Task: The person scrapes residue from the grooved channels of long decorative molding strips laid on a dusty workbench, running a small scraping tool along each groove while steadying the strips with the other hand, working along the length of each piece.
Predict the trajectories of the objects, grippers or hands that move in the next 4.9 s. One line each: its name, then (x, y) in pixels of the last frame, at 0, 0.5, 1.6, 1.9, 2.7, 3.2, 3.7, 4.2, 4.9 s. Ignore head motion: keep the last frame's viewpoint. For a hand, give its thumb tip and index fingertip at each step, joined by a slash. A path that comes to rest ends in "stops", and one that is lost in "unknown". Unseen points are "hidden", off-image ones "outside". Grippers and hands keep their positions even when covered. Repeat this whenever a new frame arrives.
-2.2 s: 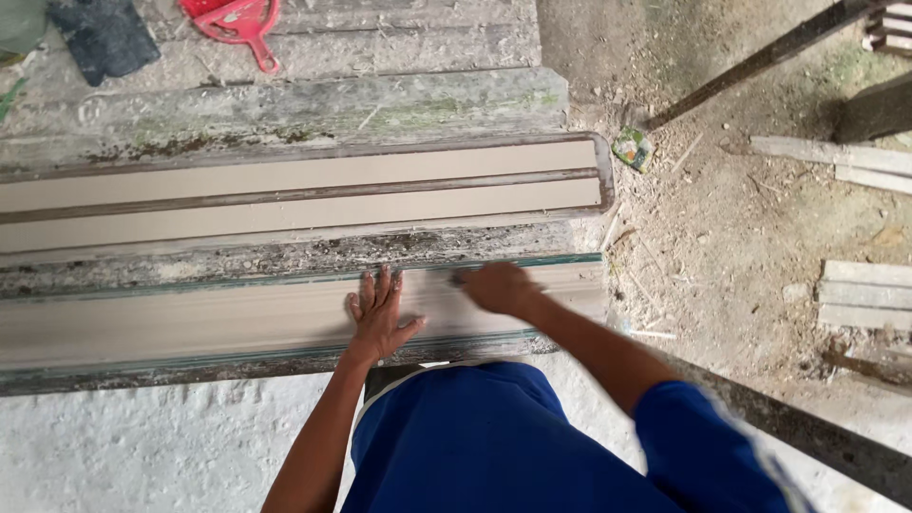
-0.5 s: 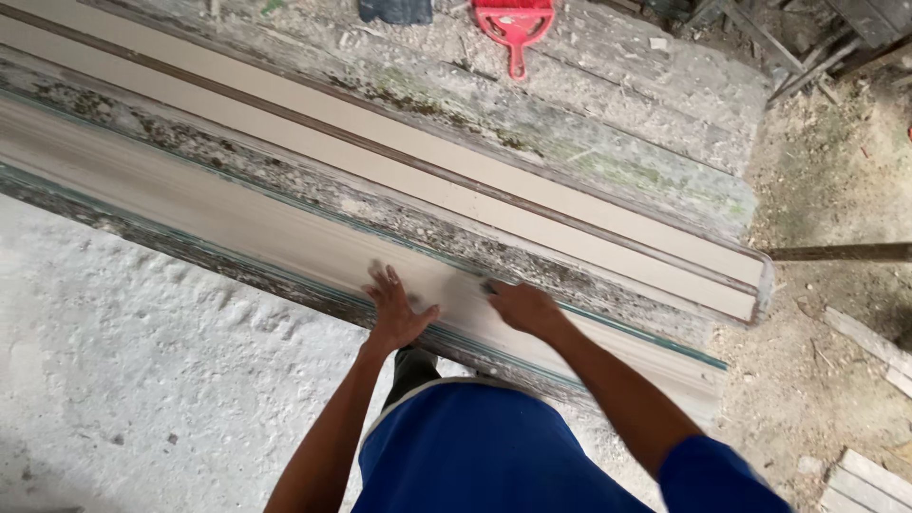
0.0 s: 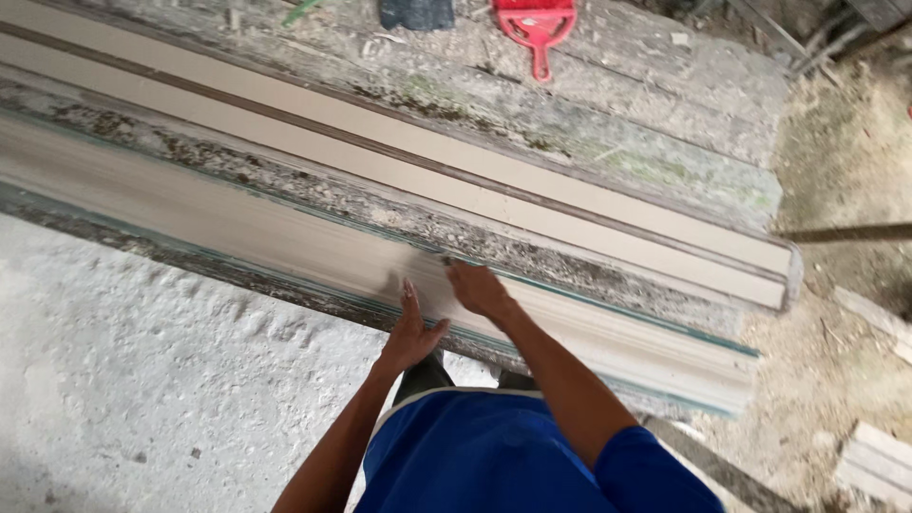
small metal scraper: (449, 264) (662, 333) (690, 334) (670, 359) (686, 352) (745, 355) (725, 339) (728, 343) (633, 332)
left hand: (451, 318)/(404, 276) (487, 321)/(444, 283) (529, 356)/(492, 320) (519, 350)/(480, 315) (501, 358)/(460, 331) (493, 361)/(453, 333) (488, 356)/(450, 332) (486, 353)/(449, 331) (485, 336)/(450, 312)
right hand: (441, 266)/(447, 260) (667, 345)/(662, 329) (712, 306)/(700, 307) (682, 331)/(664, 335) (703, 322)/(687, 322) (736, 337)/(728, 339) (728, 361)/(728, 338) (738, 353)/(734, 342) (588, 307)/(584, 291)

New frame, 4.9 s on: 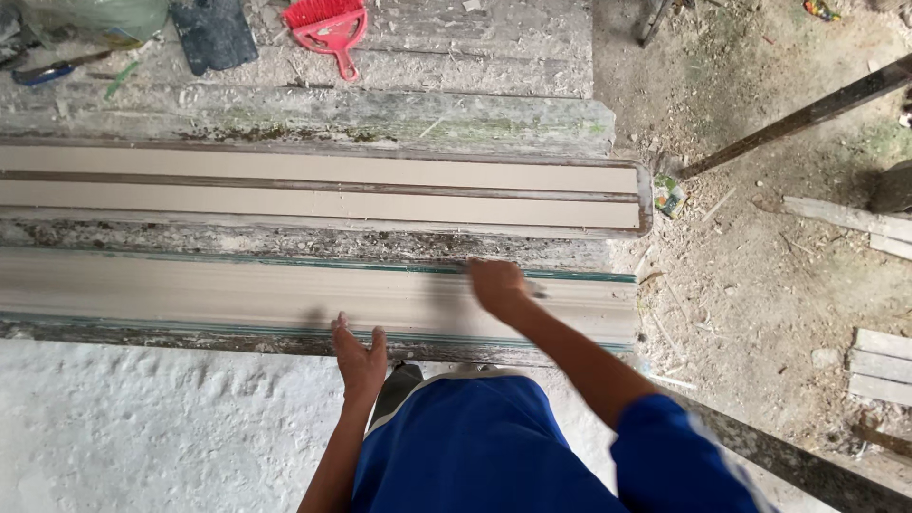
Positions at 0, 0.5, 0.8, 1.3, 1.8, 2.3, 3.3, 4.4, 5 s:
small metal scraper: (530, 288) (664, 275) (618, 306) (787, 338) (588, 285) (535, 275) (305, 261) (368, 255) (469, 257)
left hand: (380, 329)/(340, 314) (389, 336)/(352, 322) (398, 328)/(361, 310) (389, 339)/(352, 324) (402, 329)/(365, 312) (379, 341)/(342, 330) (316, 330)/(292, 301) (304, 342)/(274, 311) (308, 335)/(270, 306)
right hand: (478, 275)/(475, 262) (683, 288)/(676, 273) (564, 293)/(554, 275) (719, 309)/(734, 326) (592, 297)/(585, 285) (538, 283)/(535, 271) (303, 266)/(310, 256) (381, 265)/(382, 258) (482, 272)/(486, 264)

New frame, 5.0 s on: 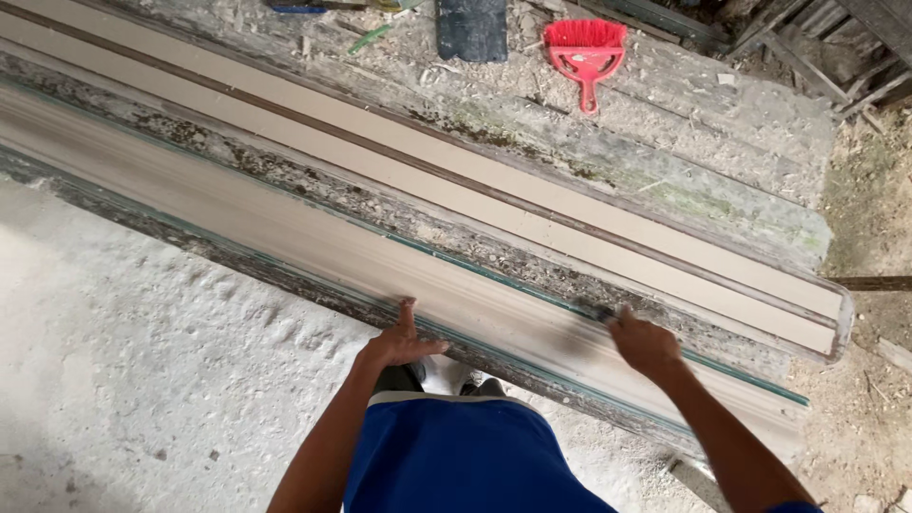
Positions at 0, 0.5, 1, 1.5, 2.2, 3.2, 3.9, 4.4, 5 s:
small metal scraper: (608, 316) (394, 229) (451, 258) (539, 292) (399, 228) (399, 241) (360, 231) (442, 263) (263, 188)
left hand: (446, 345)/(404, 298) (403, 333)/(392, 306) (355, 287)/(328, 256) (361, 285)/(319, 250) (362, 285)/(325, 240) (360, 289)/(330, 247) (293, 261)/(261, 227) (294, 265)/(262, 228) (304, 267)/(280, 228)
right hand: (620, 338)/(622, 330) (401, 243)/(409, 226) (464, 276)/(474, 261) (538, 303)/(557, 291) (397, 235)/(396, 225) (394, 249)/(399, 235) (348, 238)/(359, 236) (441, 274)/(444, 257) (252, 197)/(262, 188)

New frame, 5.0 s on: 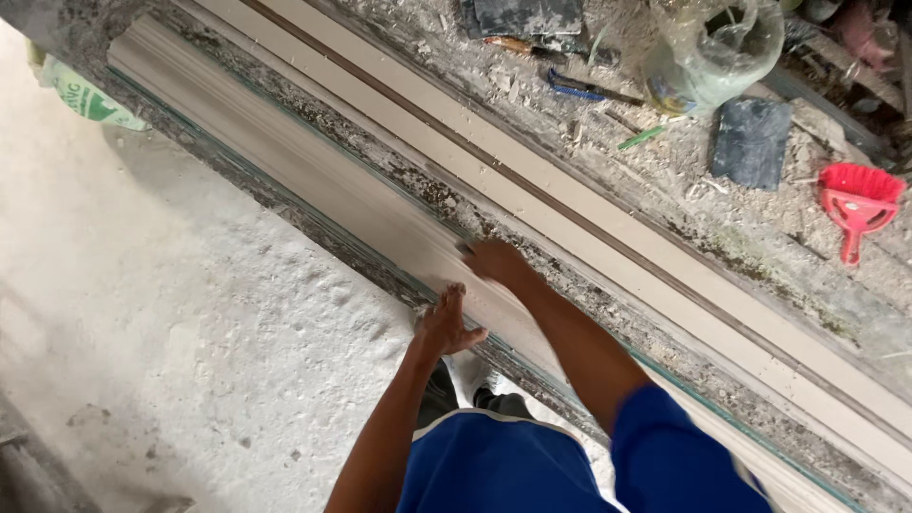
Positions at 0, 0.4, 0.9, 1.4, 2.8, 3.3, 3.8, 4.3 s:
small metal scraper: (466, 249) (656, 375) (452, 237) (512, 278) (657, 378) (516, 273) (386, 176) (459, 396)
left hand: (484, 334)/(459, 284) (482, 333)/(461, 280) (479, 327)/(466, 294) (438, 291)/(415, 247) (413, 288)/(392, 244) (414, 295)/(401, 247) (371, 270)/(373, 251) (331, 256)/(334, 247)
right hand: (457, 258)/(460, 246) (649, 383)/(648, 360) (444, 245)/(455, 243) (506, 286)/(512, 273) (661, 388)/(666, 379) (526, 288)/(533, 284) (386, 182)/(403, 189) (458, 380)/(452, 390)

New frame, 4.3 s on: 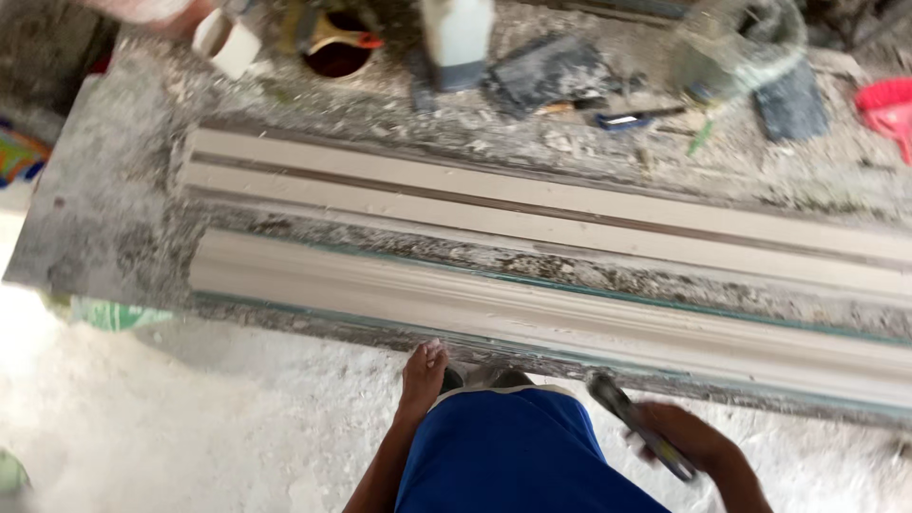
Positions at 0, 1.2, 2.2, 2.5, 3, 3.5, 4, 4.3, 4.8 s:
small metal scraper: (637, 423) (623, 423) (625, 308) (575, 303) (418, 270) (624, 295) (407, 270) (323, 257) (533, 291)
left hand: (443, 351)/(436, 341) (486, 368)/(465, 318) (441, 332)/(393, 300) (451, 334)/(402, 302) (452, 330)/(408, 294) (459, 327)/(415, 292) (454, 338)/(428, 301) (360, 302)/(338, 282) (359, 320)/(317, 284)
right hand: (631, 410)/(622, 420) (620, 434)/(631, 432) (633, 318)/(628, 302) (582, 317)/(573, 297) (417, 281)/(420, 274) (621, 306)/(615, 289) (398, 280)/(399, 264) (313, 268)/(326, 263) (525, 302)/(523, 282)

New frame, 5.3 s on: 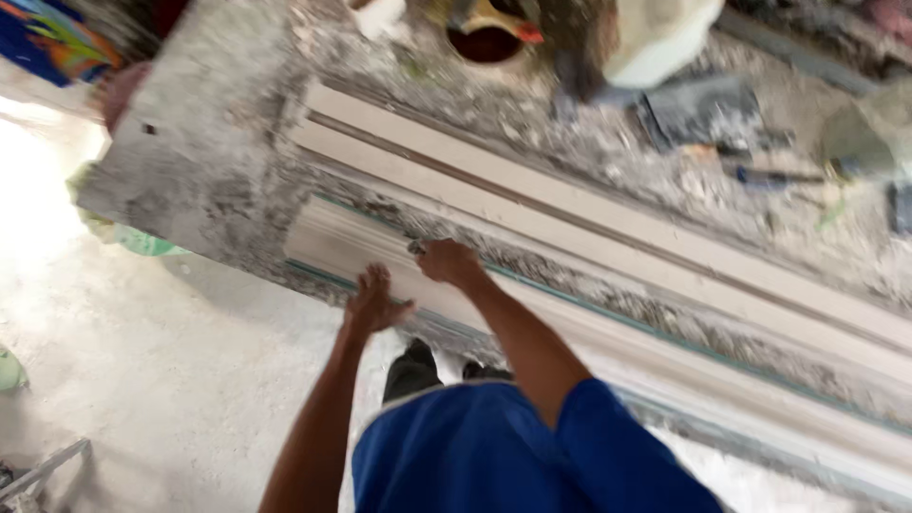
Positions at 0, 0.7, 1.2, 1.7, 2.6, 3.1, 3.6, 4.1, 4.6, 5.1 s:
small metal scraper: (418, 249) (571, 294) (502, 285) (582, 300) (444, 247) (453, 246) (394, 223) (404, 209) (347, 204) (464, 240)
left hand: (420, 305)/(380, 259) (418, 300)/(374, 257) (394, 317)/(377, 270) (408, 320)/(390, 268) (387, 297)/(358, 241) (386, 295)/(363, 240) (384, 294)/(361, 238) (380, 294)/(360, 239) stops
right hand: (412, 256)/(422, 247) (588, 312)/(586, 305) (459, 268)/(454, 251) (588, 312)/(598, 304) (445, 260)/(448, 253) (467, 263)/(457, 241) (392, 230)/(381, 207) (364, 222)/(354, 210) (373, 231)/(364, 204) (467, 247)/(477, 248)

